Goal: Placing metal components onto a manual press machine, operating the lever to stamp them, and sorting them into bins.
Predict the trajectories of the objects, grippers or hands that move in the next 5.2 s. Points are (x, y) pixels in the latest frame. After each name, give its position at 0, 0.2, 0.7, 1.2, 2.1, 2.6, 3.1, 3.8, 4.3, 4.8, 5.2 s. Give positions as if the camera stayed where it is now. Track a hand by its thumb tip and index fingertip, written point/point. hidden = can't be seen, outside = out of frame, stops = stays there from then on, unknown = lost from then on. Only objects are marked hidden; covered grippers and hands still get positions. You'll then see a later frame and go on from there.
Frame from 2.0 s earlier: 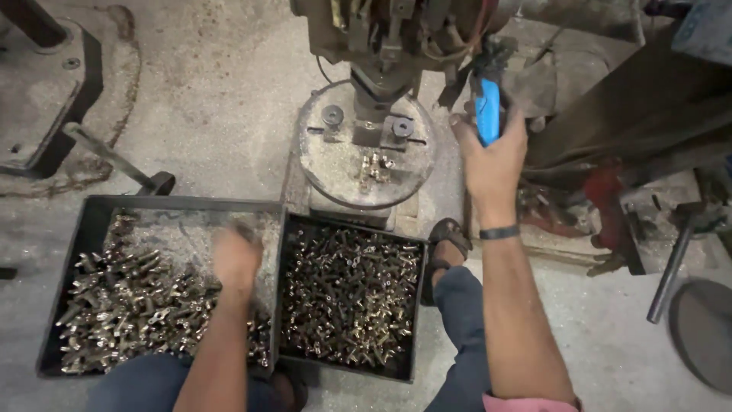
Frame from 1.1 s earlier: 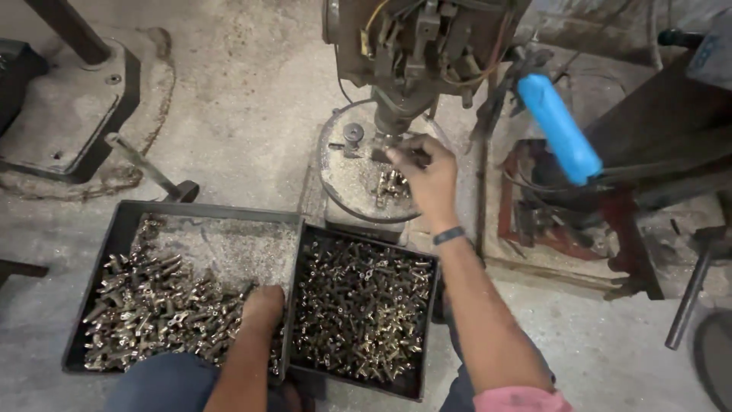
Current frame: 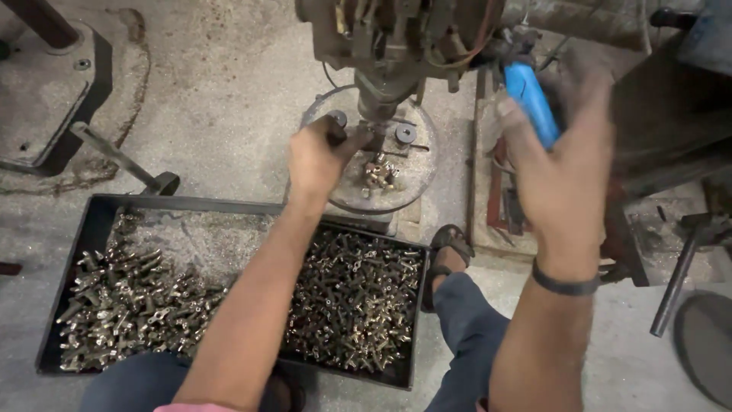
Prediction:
blue-handled press lever: (532, 105) (491, 113) (495, 134) (552, 119) (547, 114) (497, 114) (495, 133) (597, 67) (568, 107) (487, 115) (505, 136)
small brass component: hidden hidden hidden (243, 255) (372, 135) (371, 127) (371, 127) (383, 167) hidden hidden hidden
small brass component: hidden hidden hidden hidden hidden hidden hidden (316, 168) (372, 130) stops
left hand: (361, 137)/(338, 144) (276, 190)/(265, 193) (262, 292)/(262, 290) (247, 262)/(238, 253) (363, 156)/(361, 147) (266, 202)/(255, 193) (262, 293)/(263, 293) (310, 173)/(308, 159) (359, 140)/(337, 139) (262, 311)/(262, 301) (265, 317)/(266, 312)
right hand: (504, 106)/(555, 67) (463, 121)/(495, 105) (517, 105)/(474, 107) (379, 152)/(386, 145) (568, 106)/(569, 104) (464, 123)/(498, 97) (494, 117)/(469, 114) (387, 168)/(395, 155) (617, 92)/(664, 69) (460, 122)/(509, 92) (500, 127)/(465, 121)

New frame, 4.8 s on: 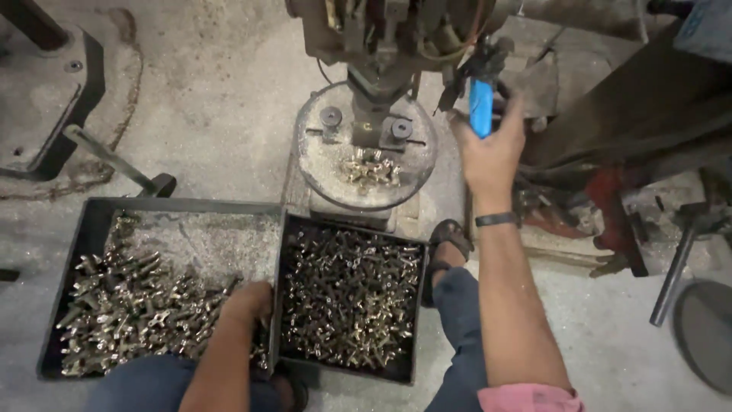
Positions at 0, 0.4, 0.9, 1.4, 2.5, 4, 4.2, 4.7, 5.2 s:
blue-handled press lever: (482, 108) (500, 128) (546, 104) (546, 104) (546, 104) (511, 115) (512, 100) (482, 104) (589, 64)
small brass component: (366, 126) (366, 126) (368, 146) hidden hidden hidden hidden hidden hidden
small brass component: hidden hidden (249, 201) (361, 122) (370, 122) hidden hidden hidden hidden
left hand: (263, 310)/(262, 301) (265, 316)/(267, 311) (253, 202)/(250, 190) (360, 134)/(346, 124) (259, 300)/(254, 293) (358, 134)/(336, 134) (353, 133)/(334, 137) (272, 318)/(273, 313) (266, 327)/(269, 318)
right hand: (455, 116)/(503, 84) (494, 119)/(460, 114) (373, 158)/(381, 149) (648, 78)/(652, 59) (407, 140)/(408, 124) (557, 76)/(592, 47) (539, 84)/(581, 36) (454, 115)/(477, 99) (391, 146)/(392, 131)

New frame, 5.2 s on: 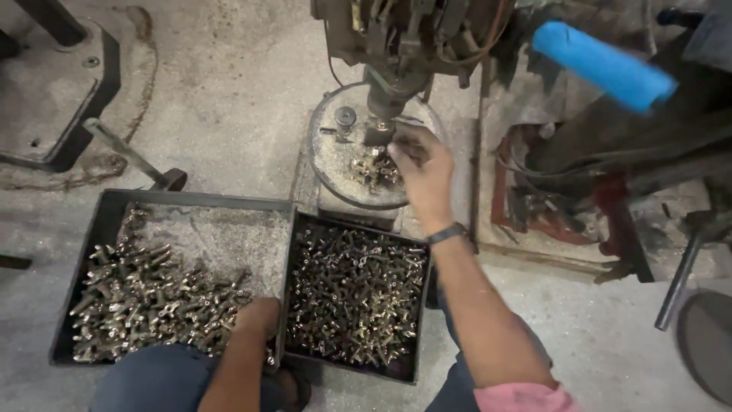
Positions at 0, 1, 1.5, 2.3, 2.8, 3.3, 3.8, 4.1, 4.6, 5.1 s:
blue-handled press lever: (603, 66) (603, 66) (561, 101) (506, 129) (548, 106) (548, 106) (500, 103) (494, 109) (564, 104) (564, 104)
small brass component: hidden (347, 152) (377, 124) (377, 124) (385, 129) hidden hidden hidden hidden hidden
small brass component: hidden hidden hidden hidden (278, 191) (371, 129) (380, 124) (380, 124) (380, 124) (399, 157)
left hand: (269, 325)/(272, 316) (344, 164)/(340, 148) (347, 140)/(336, 134) (265, 296)/(264, 299) (282, 202)/(279, 186) (367, 140)/(353, 127) (258, 239)/(252, 239) (264, 334)/(268, 320) (266, 287)/(256, 281) (284, 161)/(290, 148)
right hand: (399, 146)/(400, 130) (420, 159)/(426, 141) (604, 76)/(623, 75) (507, 117)/(480, 118) (392, 145)/(403, 136) (446, 140)/(461, 117) (467, 114)/(504, 84) (459, 114)/(480, 98) (403, 147)/(404, 129) (402, 163)/(413, 151)

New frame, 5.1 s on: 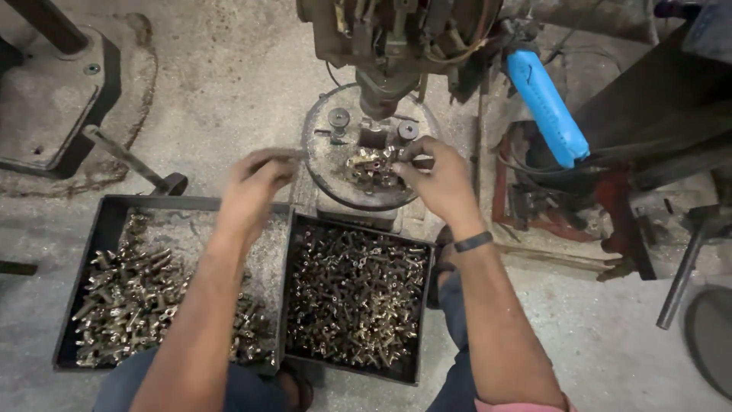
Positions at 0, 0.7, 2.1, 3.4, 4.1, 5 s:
blue-handled press lever: (547, 108) (544, 88) (556, 105) (556, 105) (556, 105) (503, 109)
small brass component: (293, 162) (382, 123) (381, 131) hidden hidden hidden
small brass component: hidden hidden hidden (264, 210) (383, 122) (378, 125)
left hand: (283, 166)/(290, 152) (358, 137)/(341, 132) (273, 331)/(275, 324) (276, 220)/(267, 205) (375, 134)/(358, 129) (316, 177)/(309, 178)
right hand: (400, 165)/(411, 154) (559, 82)/(612, 45) (387, 149)/(399, 143) (418, 169)/(423, 151) (655, 77)/(647, 80) (482, 120)/(508, 96)

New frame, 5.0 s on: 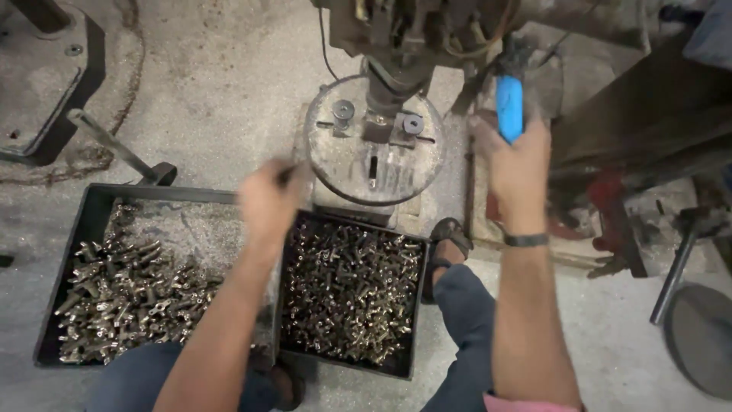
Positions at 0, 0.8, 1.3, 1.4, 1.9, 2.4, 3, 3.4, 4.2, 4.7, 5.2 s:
blue-handled press lever: (510, 108) (581, 114) (581, 114) (581, 114) (581, 114) (507, 105) (565, 100) (565, 100) (565, 100) (533, 97) (493, 105)
small brass component: (380, 120) (380, 120) (385, 126) (379, 156) (374, 164) (374, 164) (374, 164) hidden hidden hidden hidden
small brass component: hidden hidden (247, 240) (242, 215) (374, 120) (381, 118) (381, 118) (370, 142) hidden hidden hidden
small brass component: hidden hidden hidden hidden hidden hidden hidden hidden (368, 138) (377, 119) (377, 119)
left hand: (306, 172)/(298, 172) (258, 287)/(258, 289) (259, 241)/(251, 236) (257, 218)/(252, 209) (379, 131)/(364, 121) (256, 274)/(257, 271) (262, 321)/(262, 318) (259, 319)/(258, 318) (353, 159)/(351, 141) (341, 138)/(327, 135) (259, 286)/(256, 286)
right hand: (481, 117)/(507, 93) (455, 129)/(439, 120) (387, 143)/(397, 137) (389, 166)/(393, 155) (624, 96)/(628, 91) (467, 112)/(489, 97) (426, 135)/(427, 119) (373, 157)/(382, 149) (524, 104)/(527, 100) (501, 102)/(540, 72) (465, 112)/(479, 102)

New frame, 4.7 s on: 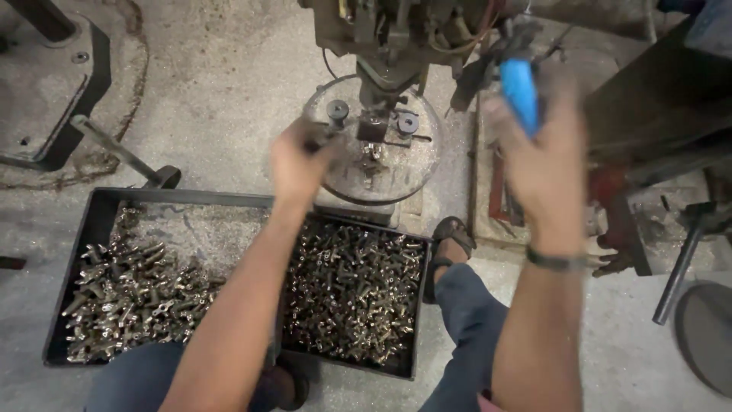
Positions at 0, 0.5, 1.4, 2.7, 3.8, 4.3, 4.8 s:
blue-handled press lever: (520, 96) (486, 105) (547, 100) (500, 121) (547, 98) (495, 102) (492, 116)
small brass component: (373, 119) (373, 119) (375, 145) hidden hidden hidden hidden
small brass component: hidden hidden (307, 156) (371, 119) hidden hidden hidden
left hand: (337, 141)/(323, 138) (262, 288)/(259, 288) (295, 166)/(297, 150) (262, 298)/(261, 301) (365, 140)/(361, 122) (267, 212)/(262, 213) (262, 306)/(262, 309)
right hand: (490, 102)/(528, 72) (459, 112)/(473, 102) (391, 157)/(402, 142) (504, 103)/(470, 106) (444, 127)/(451, 116) (461, 110)/(492, 89) (503, 96)/(471, 91)

